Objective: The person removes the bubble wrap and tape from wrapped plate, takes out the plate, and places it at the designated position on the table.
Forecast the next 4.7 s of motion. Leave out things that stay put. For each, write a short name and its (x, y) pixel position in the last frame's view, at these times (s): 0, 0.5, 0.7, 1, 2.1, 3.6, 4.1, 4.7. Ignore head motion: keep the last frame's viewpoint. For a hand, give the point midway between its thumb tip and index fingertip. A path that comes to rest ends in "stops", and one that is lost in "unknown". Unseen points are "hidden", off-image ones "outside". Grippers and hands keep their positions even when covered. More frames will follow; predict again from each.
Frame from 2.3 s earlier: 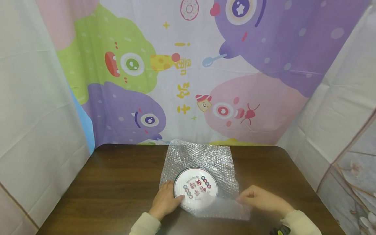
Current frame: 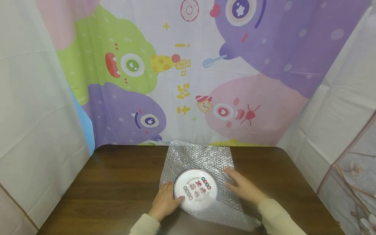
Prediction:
right hand: (220, 174) (221, 180) (220, 183) stops

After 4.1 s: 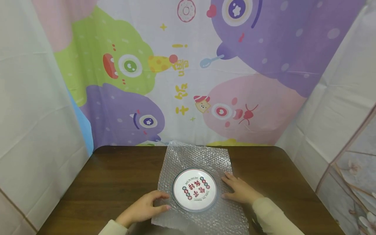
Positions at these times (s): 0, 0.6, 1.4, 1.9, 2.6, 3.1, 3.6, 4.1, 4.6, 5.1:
white plate with red lettering: (194, 189) (194, 189) (194, 189) (194, 189) (194, 189) (195, 189) (195, 189) (198, 185) (217, 174) (247, 172)
left hand: (169, 197) (170, 207) (171, 208) unknown

